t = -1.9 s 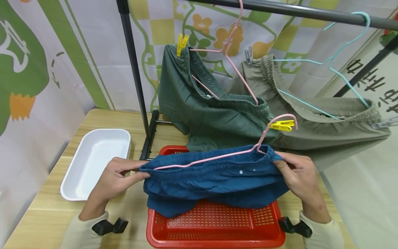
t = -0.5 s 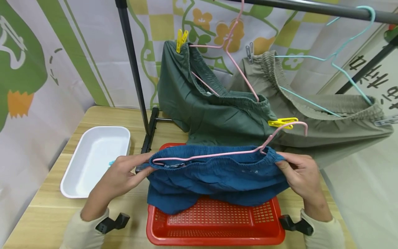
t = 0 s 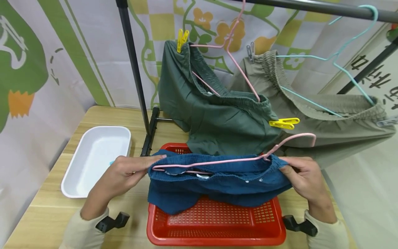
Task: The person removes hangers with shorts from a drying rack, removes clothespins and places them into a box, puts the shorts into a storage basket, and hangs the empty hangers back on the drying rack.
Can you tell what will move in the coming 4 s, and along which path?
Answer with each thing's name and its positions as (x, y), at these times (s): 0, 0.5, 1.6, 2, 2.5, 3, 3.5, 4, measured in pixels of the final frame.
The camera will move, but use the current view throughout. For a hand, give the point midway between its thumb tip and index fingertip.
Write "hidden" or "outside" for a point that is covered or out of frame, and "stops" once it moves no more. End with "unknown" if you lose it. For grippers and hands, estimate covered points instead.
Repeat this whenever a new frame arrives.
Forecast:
blue shorts: (216, 183) (215, 186) (217, 189) (221, 186) stops
pink hanger: (243, 160) (240, 162) (242, 148) (240, 146) (233, 155) (231, 157) (212, 145) (183, 141)
left hand: (161, 162) (168, 163) (173, 182) (163, 155) (173, 164) (174, 172) (148, 165) (119, 163)
right hand: (276, 162) (271, 165) (275, 156) (270, 157) (265, 160) (261, 162) (264, 164) (267, 163)

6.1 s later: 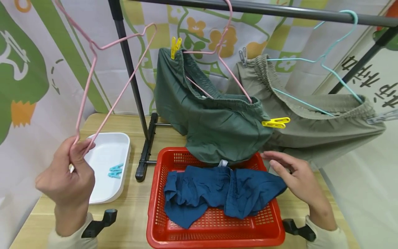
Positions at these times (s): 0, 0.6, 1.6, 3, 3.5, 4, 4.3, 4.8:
pink hanger: (96, 58) (118, 47) (132, 51) stops
dark green shorts: (208, 118) (208, 118) (208, 118) (226, 114) (239, 138) (229, 160) (223, 169) (218, 173)
pink hanger: (218, 55) (218, 55) (218, 55) (246, 36) (250, 75) (236, 124) (222, 149) (218, 165)
yellow clothespin: (175, 47) (175, 47) (175, 47) (181, 33) (189, 73) (169, 133) (164, 161) (164, 174)
yellow clothespin: (275, 123) (275, 123) (275, 123) (319, 107) (322, 132) (316, 152) (300, 159) (289, 166)
right hand: (269, 159) (277, 132) (265, 131) (304, 120) (312, 142) (309, 160) (296, 168) (287, 176)

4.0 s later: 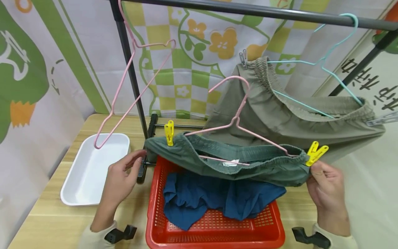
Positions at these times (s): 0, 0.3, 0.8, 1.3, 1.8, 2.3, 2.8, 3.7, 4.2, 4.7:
dark green shorts: (229, 160) (222, 170) (218, 174) (217, 174) (217, 174) (217, 174) (216, 173) (210, 164) (205, 165) (205, 164)
pink hanger: (236, 125) (222, 149) (218, 166) (221, 167) (220, 164) (219, 164) (219, 162) stops
yellow clothespin: (169, 133) (164, 161) (163, 175) (165, 176) (163, 176) (107, 160) (112, 172) stops
yellow clothespin: (316, 154) (300, 160) (289, 168) (288, 170) (288, 171) (288, 171) (288, 171) (294, 172) (293, 177) (291, 173)
left hand: (148, 155) (145, 153) (165, 172) (170, 176) (163, 170) (116, 160) (119, 158) (287, 182) (293, 181) (291, 179)
right hand: (309, 161) (296, 169) (287, 177) (281, 176) (281, 174) (281, 174) (280, 174) (283, 178) (287, 184) (284, 179)

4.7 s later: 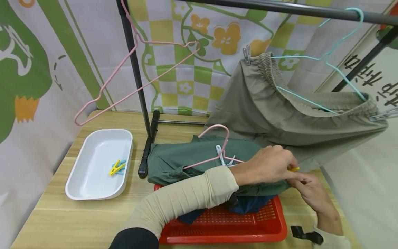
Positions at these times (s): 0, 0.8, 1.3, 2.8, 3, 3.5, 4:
dark green shorts: (208, 160) (208, 160) (208, 160) (220, 169) stops
yellow clothespin: (294, 169) (294, 165) (294, 162) (181, 148) (135, 147) (113, 170) hidden
left hand: (294, 174) (302, 166) (300, 165) (183, 149) (139, 150) (117, 170) (136, 164)

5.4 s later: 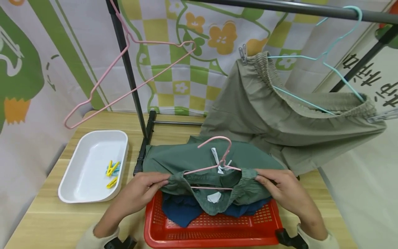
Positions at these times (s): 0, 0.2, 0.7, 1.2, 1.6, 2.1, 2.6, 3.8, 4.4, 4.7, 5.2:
pink hanger: (222, 165) (222, 166) (235, 168) (247, 159) (228, 167) (225, 165) (182, 139) (200, 139) (237, 112) (261, 65) (246, 38)
left hand: (173, 179) (173, 179) (161, 181) (152, 182) (160, 182) (167, 181) (127, 164) (143, 161) (156, 156) (162, 162) (163, 163)
right hand: (256, 175) (255, 175) (267, 174) (273, 171) (263, 174) (261, 172) (269, 172) (266, 172) (304, 158) (321, 128) (299, 99)

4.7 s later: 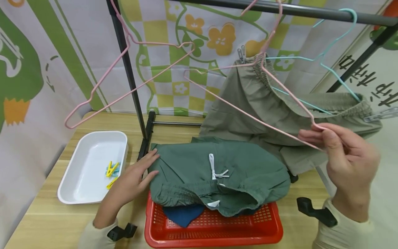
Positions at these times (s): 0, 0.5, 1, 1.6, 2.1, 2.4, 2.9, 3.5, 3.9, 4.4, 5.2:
dark green shorts: (216, 176) (216, 176) (216, 176) (216, 176) (216, 179) (215, 178) (215, 176) (214, 173) (214, 189) (212, 195) (215, 192)
pink hanger: (259, 66) (245, 39) (231, 57) stops
left hand: (162, 162) (163, 163) (164, 164) (167, 156) (178, 151) (181, 149) (180, 147) (187, 146) (194, 185) (186, 209) (183, 189)
right hand: (318, 128) (297, 99) (284, 111) (271, 135) (245, 152) (242, 153) (244, 150) (236, 146) (222, 185) (222, 203) (248, 173)

